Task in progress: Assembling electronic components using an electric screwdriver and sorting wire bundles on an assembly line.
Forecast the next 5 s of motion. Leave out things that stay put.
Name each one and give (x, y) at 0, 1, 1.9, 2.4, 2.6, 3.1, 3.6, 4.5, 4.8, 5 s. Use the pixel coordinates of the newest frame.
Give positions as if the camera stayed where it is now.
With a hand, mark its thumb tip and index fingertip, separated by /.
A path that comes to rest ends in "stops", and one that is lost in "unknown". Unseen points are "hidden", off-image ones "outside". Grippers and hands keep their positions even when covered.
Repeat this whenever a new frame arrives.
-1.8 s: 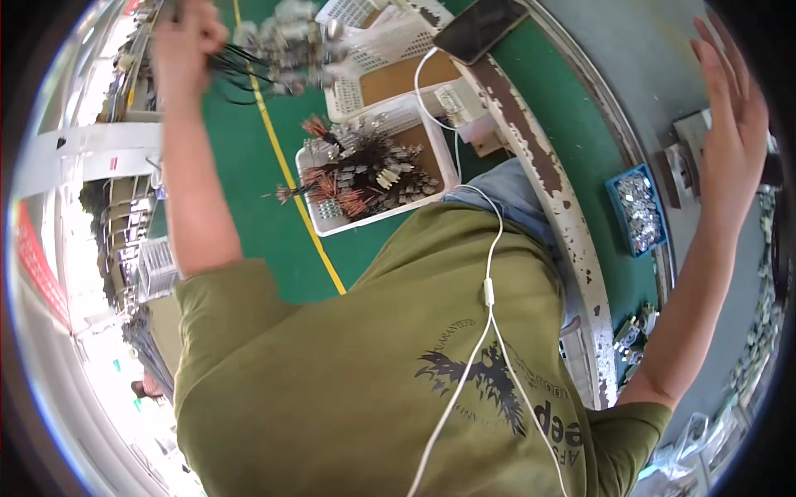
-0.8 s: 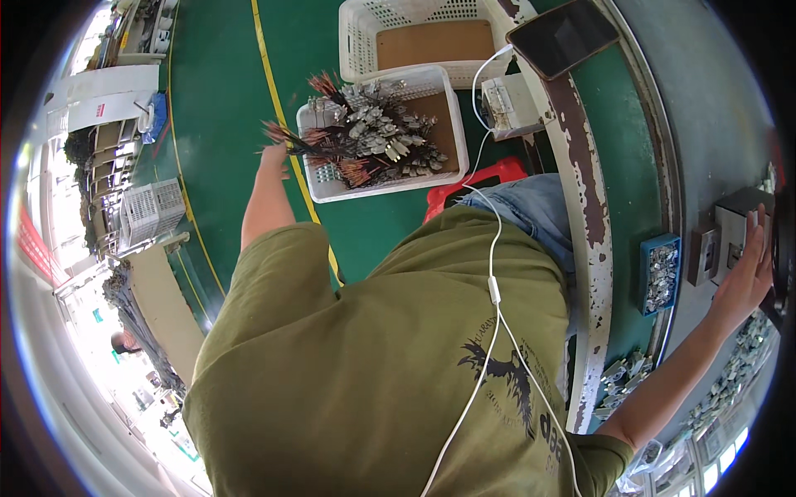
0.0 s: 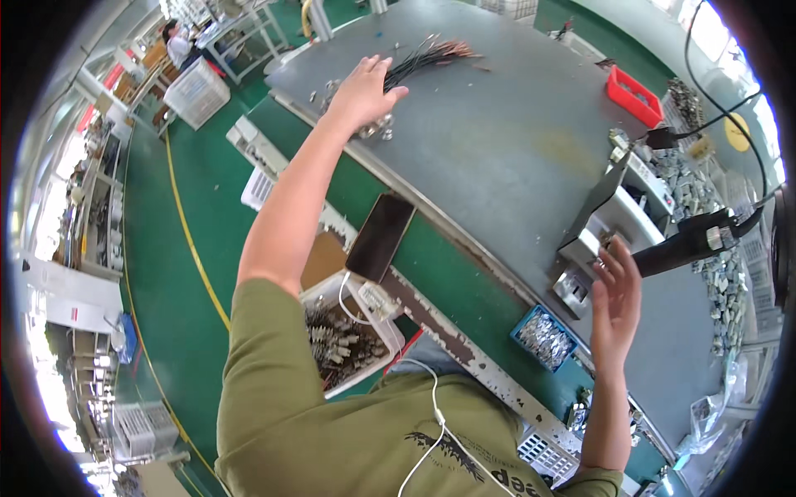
bundle of black wires with metal caps and copper tips: (396, 75) (465, 142) (436, 137) (527, 110) (534, 113) (542, 133) (559, 117) (550, 125) (548, 127) (545, 128)
left hand: (403, 93)/(387, 67) (428, 197)/(412, 170) (491, 176)/(504, 187) (415, 185)/(414, 190) (440, 174)/(443, 171) (461, 144)/(479, 153) (480, 229)/(476, 213) (463, 217)/(469, 216) stops
right hand: (600, 283)/(621, 245) (511, 79)/(488, 80) outside/(576, 36) (584, 7)/(589, 49) (519, 61)/(524, 66) (561, 51)/(547, 38) (595, 28)/(593, 46) (579, 68)/(583, 71) (577, 73)/(583, 75) (569, 65)/(575, 65)

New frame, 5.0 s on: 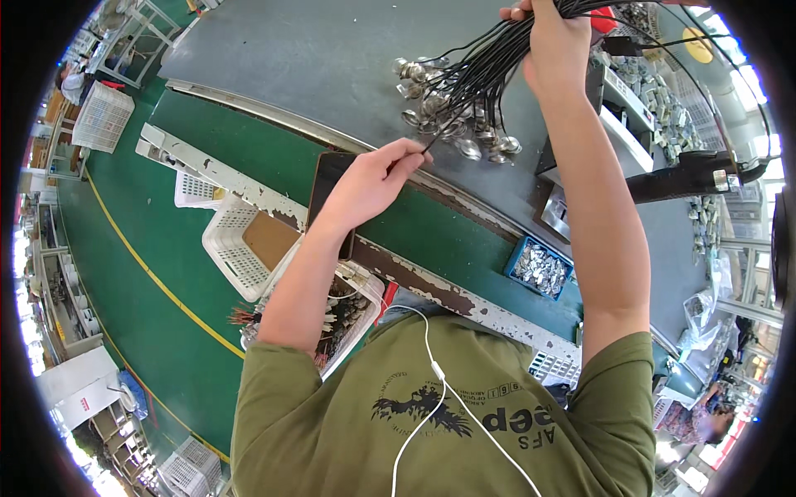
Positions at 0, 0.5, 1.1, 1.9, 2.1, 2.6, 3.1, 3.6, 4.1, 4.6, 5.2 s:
bundle of black wires with metal caps and copper tips: (510, 47) (511, 36) (526, 61) (500, 61) (495, 34) (409, 51) (372, 50) (374, 62) (545, 44) (561, 78) (511, 69)
left hand: (422, 166)/(427, 165) (464, 128)/(454, 125) (369, 107)/(375, 102) (310, 129)/(335, 89) (295, 120)/(349, 84) (354, 131)/(485, 14) outside unknown
right hand: outside outside outside outside outside (380, 172)/(367, 165) (371, 172)/(346, 171) (390, 191)/(353, 190) outside outside (488, 11)/outside

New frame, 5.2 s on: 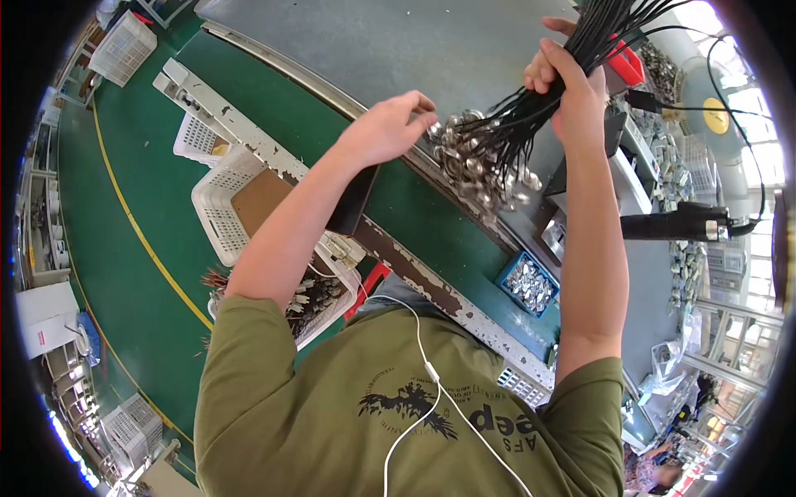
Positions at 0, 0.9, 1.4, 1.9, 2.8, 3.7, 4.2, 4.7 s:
bundle of black wires with metal caps and copper tips: (550, 93) (566, 106) (568, 105) (573, 79) (592, 66) (615, 85) (570, 146) (593, 144)
left hand: (433, 114)/(425, 108) (470, 140)/(456, 103) (462, 150)/(461, 143) (467, 169)/(467, 150) (630, 4)/outside outside unknown
right hand: (549, 38)/(543, 18) (581, 47)/(583, 47) (574, 54)/(573, 57) (538, 40)/(540, 43) (529, 86)/(508, 61) (551, 87)/(518, 60) (636, 104)/(606, 68) (659, 81)/(628, 43)

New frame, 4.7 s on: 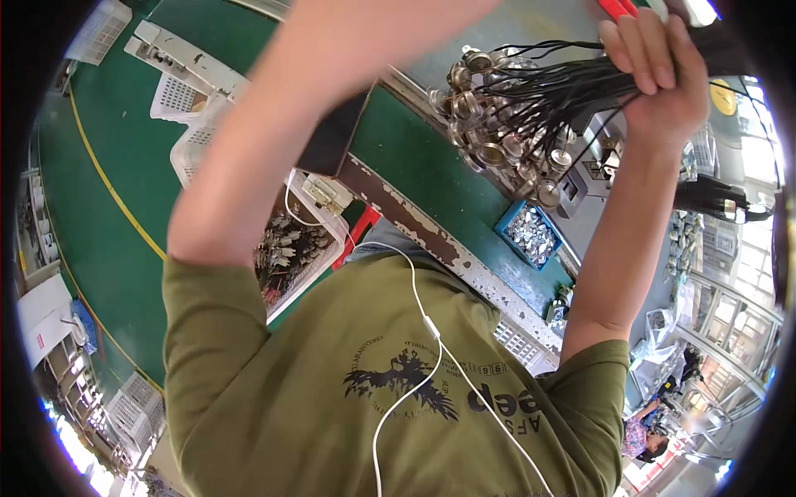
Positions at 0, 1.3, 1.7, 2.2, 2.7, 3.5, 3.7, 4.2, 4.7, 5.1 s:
bundle of black wires with metal caps and copper tips: (609, 77) (603, 53) (604, 52) (599, 51) (583, 40) (587, 31) (613, 30) (575, 5) (616, 12) (627, 23)
single black wire with metal cap: hidden hidden hidden hidden hidden (361, 66) (307, 68) outside hidden hidden

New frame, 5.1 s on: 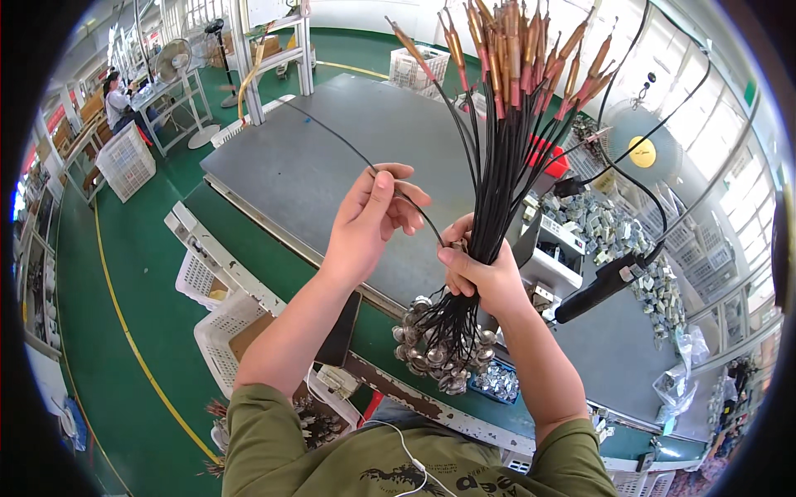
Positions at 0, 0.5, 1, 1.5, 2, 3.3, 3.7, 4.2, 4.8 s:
bundle of black wires with metal caps and copper tips: (490, 224) (507, 216) (537, 220) (508, 224) (488, 227) (479, 214) (480, 221) (476, 220) (471, 226)
single black wire with metal cap: (348, 147) (339, 163) (339, 145) (397, 176) (414, 218) hidden hidden hidden hidden
left hand: (381, 174)/(410, 175) (313, 145)/(341, 145) (212, 131)/(237, 117) (219, 146)/(246, 140) (422, 154)/(425, 157) (486, 167)/(473, 157) (471, 164)/(467, 155) (473, 170)/(463, 152) (473, 168)/(469, 164)
right hand: (439, 257)/(451, 241) (465, 242)/(473, 231) (518, 212)/(524, 208) (484, 195)/(490, 197) (470, 209)/(471, 199) (442, 233)/(451, 234) stops

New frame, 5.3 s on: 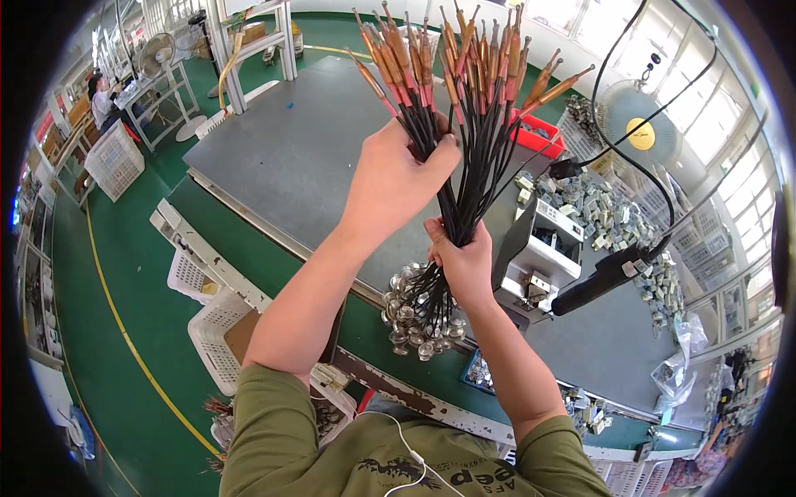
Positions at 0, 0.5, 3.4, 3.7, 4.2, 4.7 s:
bundle of black wires with metal caps and copper tips: (460, 217) (458, 228) (497, 259) (493, 250) (516, 245) (515, 244)
single black wire with metal cap: hidden hidden hidden (355, 202) (363, 186) (380, 220)
right hand: (426, 220)/(439, 226) (422, 236)/(436, 237) (507, 205)/(496, 199) (496, 191)/(483, 185) (516, 190)/(514, 187) (536, 170)/(523, 164)

